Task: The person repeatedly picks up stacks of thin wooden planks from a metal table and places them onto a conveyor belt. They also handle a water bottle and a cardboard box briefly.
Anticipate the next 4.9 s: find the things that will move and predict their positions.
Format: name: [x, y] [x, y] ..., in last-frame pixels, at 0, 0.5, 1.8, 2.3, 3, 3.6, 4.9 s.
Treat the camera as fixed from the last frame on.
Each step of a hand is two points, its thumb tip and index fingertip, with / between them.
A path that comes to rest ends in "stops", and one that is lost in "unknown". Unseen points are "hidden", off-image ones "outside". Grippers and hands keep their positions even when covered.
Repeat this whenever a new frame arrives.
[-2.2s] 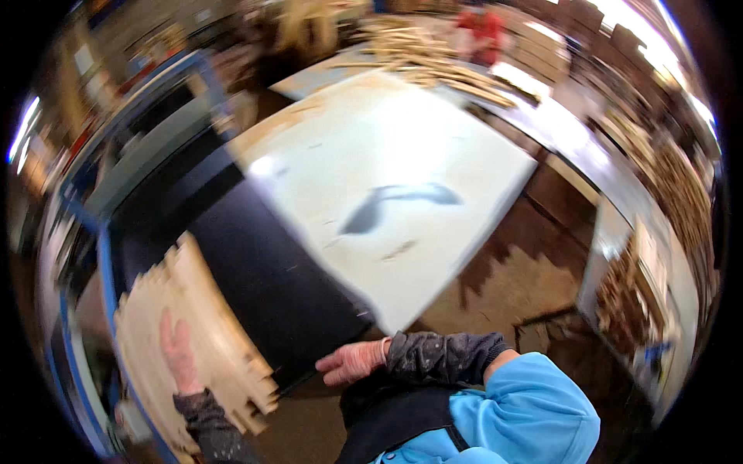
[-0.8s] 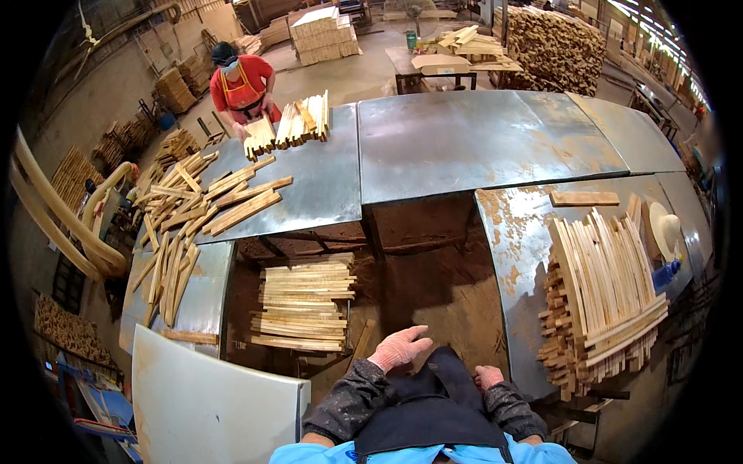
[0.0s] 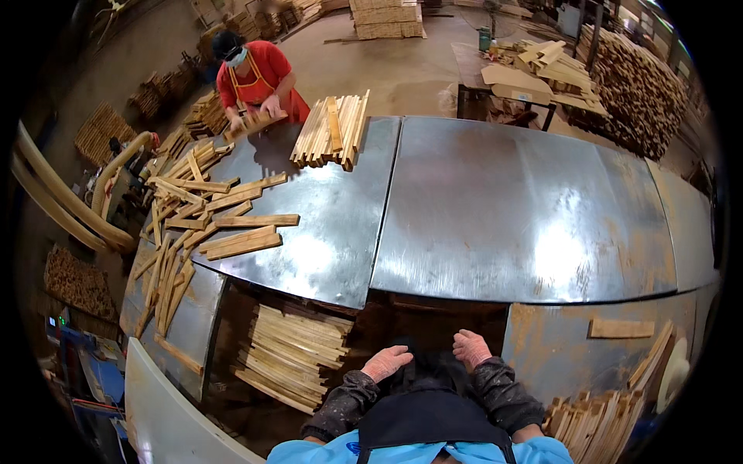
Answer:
stack of thin wooden planks: [331, 131] [331, 131] [373, 133] [391, 134] [405, 173] [415, 229] [419, 230]
pair of yellowish wooden planks: [333, 123] [333, 123] [333, 123] [333, 123] [402, 170] [408, 229] [413, 229]
left hand: [409, 356]/[405, 349] [387, 260]/[386, 261] [360, 173]/[344, 168] [384, 176]/[363, 169] [391, 243]/[374, 231] [380, 304]/[363, 286] [406, 293]/[395, 278]
right hand: [456, 337]/[457, 331] [445, 280]/[445, 284] [401, 152]/[417, 152] [409, 153]/[432, 148] [427, 222]/[450, 213] [436, 289]/[448, 284] [427, 312]/[444, 299]

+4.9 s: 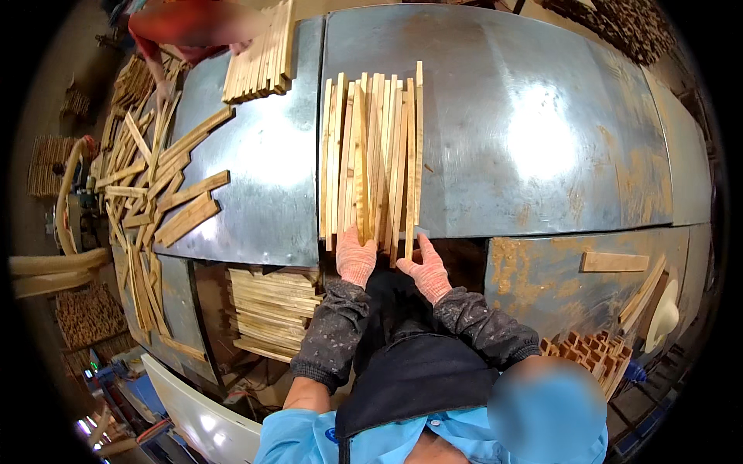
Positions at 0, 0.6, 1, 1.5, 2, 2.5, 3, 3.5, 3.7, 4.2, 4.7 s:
pair of yellowish wooden planks: [362, 162] [400, 171] [471, 164] [469, 172] [469, 163] stops
single brownish wooden plank: hidden hidden [371, 158] [371, 158] [371, 158] [371, 158] [371, 147] [481, 148] [499, 163] [477, 163] [483, 154]
left hand: [370, 240]/[354, 222] [400, 252]/[402, 237] [365, 239]/[365, 242] [368, 228]/[360, 239] [388, 230]/[378, 237] [376, 235]/[376, 237] [366, 234]/[364, 234] [385, 264]/[384, 260] [389, 253]/[387, 251] [335, 228]/[330, 221] [351, 174]/[329, 161]
right hand: [398, 262]/[418, 237] [400, 265]/[412, 233] [450, 245]/[476, 223] [465, 248]/[491, 230] [429, 232]/[446, 205] [421, 244]/[434, 221] [360, 201]/[380, 184] [471, 221]/[481, 207] [486, 220]/[500, 207] [466, 204]/[480, 191] [406, 157]/[424, 163]

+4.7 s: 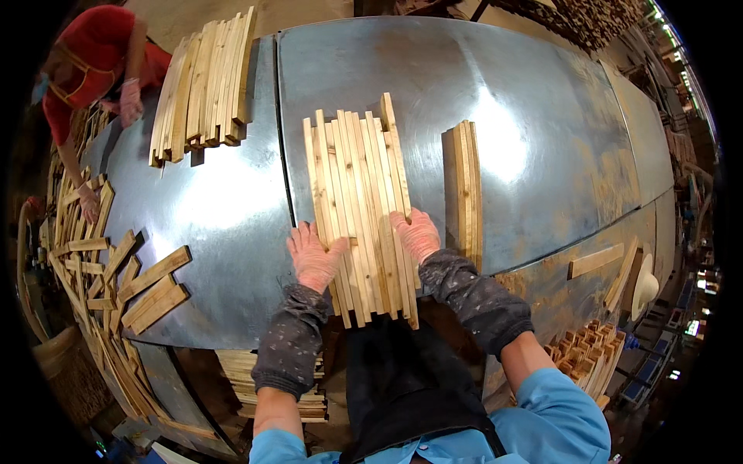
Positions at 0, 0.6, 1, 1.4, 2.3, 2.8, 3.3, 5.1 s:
stack of thin wooden planks: [362, 215] [353, 257] [309, 376] outside outside outside outside hidden
left hand: [339, 240]/[306, 224] [357, 316]/[307, 288] [371, 444]/[312, 445] outside outside outside outside [398, 420]/[397, 412]
right hand: [397, 213]/[413, 211] [392, 255]/[394, 248] [360, 358]/[357, 344] outside outside outside outside [494, 389]/[505, 374]

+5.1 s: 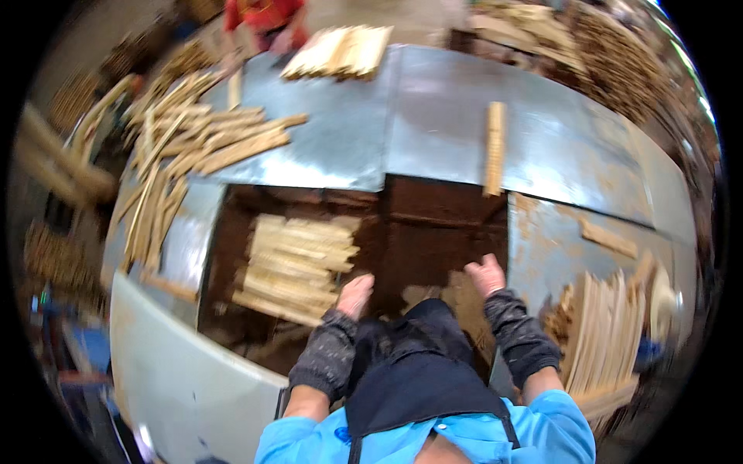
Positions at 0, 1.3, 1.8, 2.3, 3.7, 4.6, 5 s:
pair of yellowish wooden planks: [495, 147] [325, 253] [277, 294] [282, 294] hidden hidden hidden
wide stack of thin wooden planks: [339, 53] [339, 53] [339, 53] [339, 53] [339, 53] [355, 58] [374, 71]
pair of wooden planks: hidden hidden hidden hidden [346, 53] [346, 53] [368, 72]
left hand: [369, 283]/[370, 282] [418, 340]/[418, 345] [420, 355]/[420, 352] [402, 359]/[407, 354] [308, 90]/[300, 90] [326, 88]/[321, 84] [350, 115]/[346, 111]
right hand: [468, 268]/[481, 262] [375, 266]/[366, 249] [308, 313]/[304, 290] [317, 315]/[316, 304] [376, 85]/[382, 87] [375, 72]/[389, 72] [404, 97]/[411, 96]

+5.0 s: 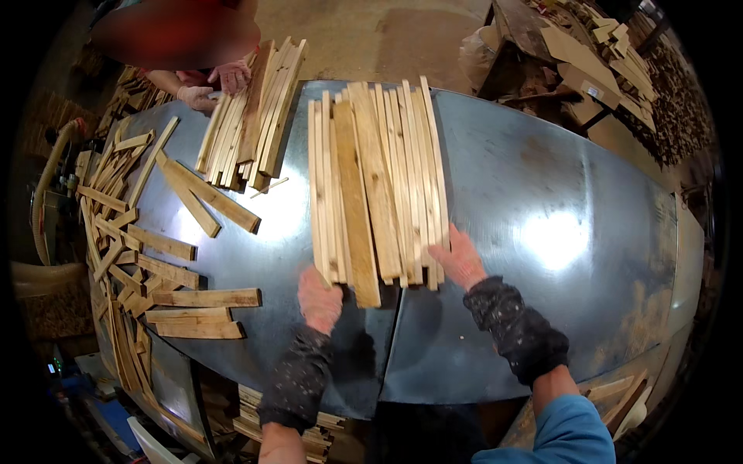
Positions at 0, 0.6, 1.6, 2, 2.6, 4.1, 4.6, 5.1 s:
wide stack of thin wooden planks: [377, 188] [454, 347] [452, 351] [454, 349] [449, 353] stops
pair of wooden planks: [365, 195] [446, 362] [453, 361] [461, 363] [459, 399] [455, 458] outside outside
left hand: [333, 285]/[326, 271] [391, 412]/[383, 394] [433, 417]/[411, 396] [449, 414]/[434, 394] [447, 436]/[440, 416] outside/[434, 453] outside outside
right hand: [431, 248]/[443, 228] [477, 394]/[492, 374] [469, 402]/[480, 378] [472, 405]/[484, 378] [483, 400]/[494, 381] [495, 414]/[495, 392] [526, 460]/[523, 453] outside

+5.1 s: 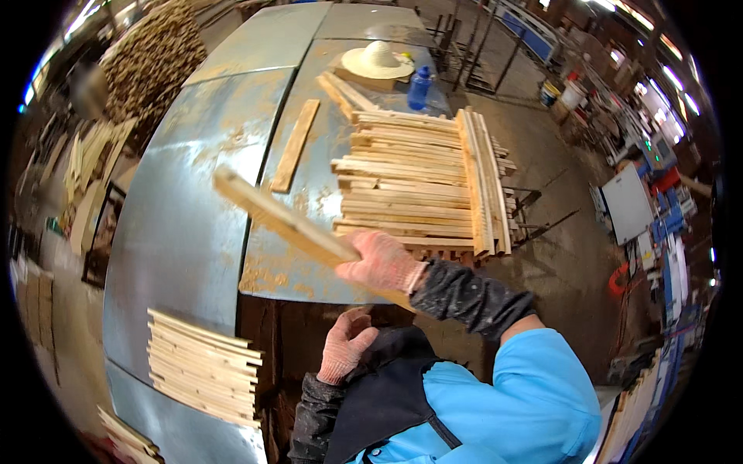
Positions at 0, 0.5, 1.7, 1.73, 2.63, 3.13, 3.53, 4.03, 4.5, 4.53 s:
wide stack of thin wooden planks: [203, 367] [203, 367] [208, 381] [208, 380] [210, 407] outside outside outside outside outside
pair of wooden planks: [311, 238] [466, 167] hidden hidden hidden hidden hidden hidden hidden hidden
left hand: [375, 333]/[364, 313] [479, 252]/[457, 218] [230, 415]/[224, 425] [229, 414]/[223, 424] [235, 430]/[233, 441] outside outside outside outside outside
right hand: [341, 271]/[341, 248] [457, 167]/[472, 146] [212, 336]/[220, 326] [211, 336]/[219, 327] [203, 365]/[212, 356] outside outside outside outside outside

